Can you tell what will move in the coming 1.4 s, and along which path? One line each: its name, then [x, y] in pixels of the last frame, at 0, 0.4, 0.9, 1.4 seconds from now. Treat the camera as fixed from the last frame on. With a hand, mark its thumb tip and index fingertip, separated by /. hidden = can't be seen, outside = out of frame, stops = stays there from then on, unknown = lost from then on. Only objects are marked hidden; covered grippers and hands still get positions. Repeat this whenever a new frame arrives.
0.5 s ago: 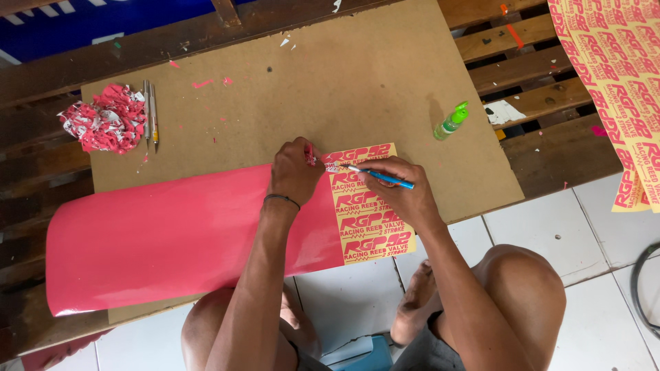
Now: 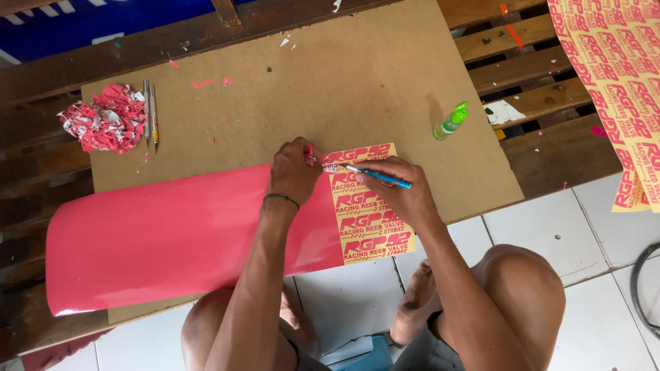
left hand: [315, 166]/[319, 160] [311, 166]/[317, 160] [304, 163]/[310, 158] [294, 159]/[302, 157]

